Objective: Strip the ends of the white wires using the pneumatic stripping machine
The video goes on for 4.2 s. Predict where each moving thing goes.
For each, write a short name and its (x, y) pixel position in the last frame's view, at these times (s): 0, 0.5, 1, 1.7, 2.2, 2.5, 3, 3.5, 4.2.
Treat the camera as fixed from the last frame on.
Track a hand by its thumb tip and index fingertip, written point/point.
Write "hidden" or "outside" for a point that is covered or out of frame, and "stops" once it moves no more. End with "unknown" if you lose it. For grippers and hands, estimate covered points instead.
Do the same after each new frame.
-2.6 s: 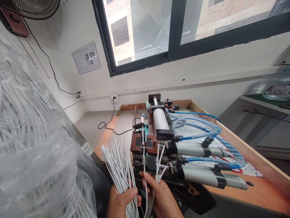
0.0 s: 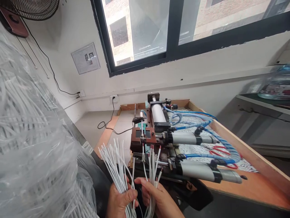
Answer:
bundle of unstripped white wires: (120, 177) (116, 175) (117, 174) (118, 169) (117, 171) (121, 171) (119, 171) (119, 171) (123, 175)
bundle of red-tipped white wires: (153, 176) (162, 188) (162, 184) (162, 180) (157, 173) (159, 176) (158, 171) (162, 178) (154, 177)
left hand: (135, 188)/(128, 181) (129, 178)/(128, 181) (127, 176)/(129, 181) (127, 173)/(131, 175) (132, 177)/(130, 179) (134, 178)/(135, 180) (132, 177)/(131, 176) (130, 176)/(133, 178) (139, 185)/(140, 185)
right hand: (142, 178)/(136, 183) (145, 188)/(141, 193) unknown

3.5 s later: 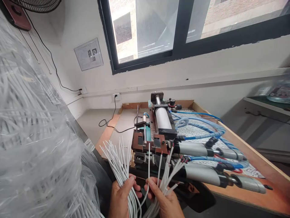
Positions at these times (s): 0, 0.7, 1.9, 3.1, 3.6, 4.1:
bundle of unstripped white wires: (121, 170) (125, 174) (124, 173) (125, 172) (130, 173) (124, 176)
bundle of red-tipped white wires: (165, 179) (157, 177) (163, 179) (165, 172) (163, 176) hidden
left hand: (132, 175)/(135, 177) (142, 185)/(142, 184) (138, 183)/(136, 184) (136, 179)/(134, 177) (142, 188)/(141, 187) (138, 181)/(136, 181)
right hand: (148, 177)/(146, 184) (139, 177)/(138, 178) (146, 178)/(145, 180) (149, 171)/(148, 176) (144, 176)/(142, 179) unknown

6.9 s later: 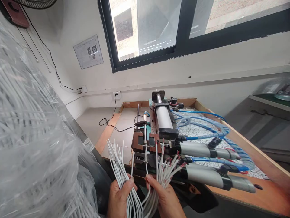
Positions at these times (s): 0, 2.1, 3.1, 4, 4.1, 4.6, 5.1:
bundle of red-tipped white wires: (164, 176) (169, 188) (164, 172) (157, 174) (158, 175) (166, 174) (166, 176)
left hand: (132, 177)/(132, 178) (139, 186)/(135, 184) (138, 183)/(136, 182) (139, 184)/(136, 183) (140, 186)/(137, 184) (135, 181)/(135, 179) (130, 175)/(133, 175)
right hand: (148, 174)/(147, 181) (148, 188)/(147, 189) (146, 169)/(144, 174) (143, 173)/(142, 179) (143, 175)/(143, 178) (147, 172)/(148, 178) (148, 174)/(147, 176)

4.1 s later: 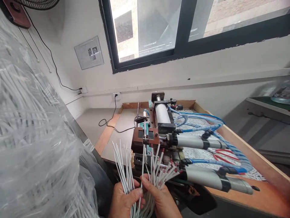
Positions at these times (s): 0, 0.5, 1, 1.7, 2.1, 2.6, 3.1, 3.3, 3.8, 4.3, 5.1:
bundle of unstripped white wires: (126, 176) (124, 174) (121, 172) (127, 177) (125, 173) (124, 174) (123, 171) (124, 171) (128, 175) (127, 176) (125, 172)
bundle of red-tipped white wires: (159, 177) (167, 175) (166, 178) (162, 177) (167, 175) (164, 181) (166, 175) (165, 174) (164, 178) (166, 178) (165, 174)
left hand: (141, 187)/(137, 185) (136, 182)/(136, 181) (130, 176)/(134, 176) (145, 191)/(141, 192) (132, 178)/(137, 177) (136, 182)/(132, 175) (129, 176)/(132, 176) (131, 177)/(134, 177) (140, 185)/(139, 189) (137, 183)/(138, 183) (134, 179)/(136, 178)
right hand: (144, 176)/(143, 180) (148, 173)/(148, 179) (148, 175)/(148, 177) (145, 175)/(144, 180) (151, 173)/(152, 184) (145, 179)/(144, 181) (148, 170)/(147, 174) (147, 169)/(147, 172) (146, 179)/(145, 180) (148, 178)/(147, 182) (148, 172)/(148, 178)

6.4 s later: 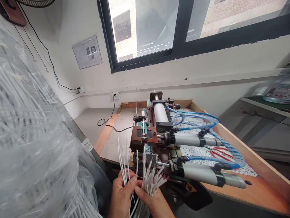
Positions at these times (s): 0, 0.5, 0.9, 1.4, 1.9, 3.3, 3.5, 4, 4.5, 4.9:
bundle of red-tipped white wires: (152, 180) (164, 175) (153, 170) (164, 174) (154, 179) (164, 175) (165, 173) (158, 177) (165, 176) (164, 176)
left hand: (135, 176)/(136, 177) (129, 172)/(135, 172) (139, 181)/(138, 182) (126, 173)/(131, 170) (136, 178)/(139, 181) (139, 182)/(144, 190) (139, 181)/(142, 192) (152, 200)/(153, 212) (154, 203)/(150, 217) (152, 203)/(150, 205)
right hand: (138, 183)/(137, 181) (147, 174)/(148, 185) (142, 174)/(140, 178) (147, 173)/(147, 177) (140, 182)/(138, 180) (147, 176)/(146, 179) (147, 173)/(148, 179) (143, 179)/(142, 179) (148, 175)/(148, 176) (148, 175)/(146, 175)

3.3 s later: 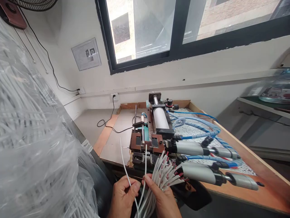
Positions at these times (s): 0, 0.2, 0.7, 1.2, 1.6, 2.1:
bundle of red-tipped white wires: (163, 176) (164, 173) (157, 177) (165, 176) (163, 176) (166, 213)
left hand: (139, 182)/(143, 190) (139, 182)/(141, 193) (152, 200)/(153, 213) (153, 204)/outside (151, 204)/(149, 206) (135, 182)/(138, 180)
right hand: (146, 176)/(146, 179) (147, 174)/(147, 179) (142, 180)/(142, 180) (147, 176)/(147, 176) (147, 176)/(146, 176) outside

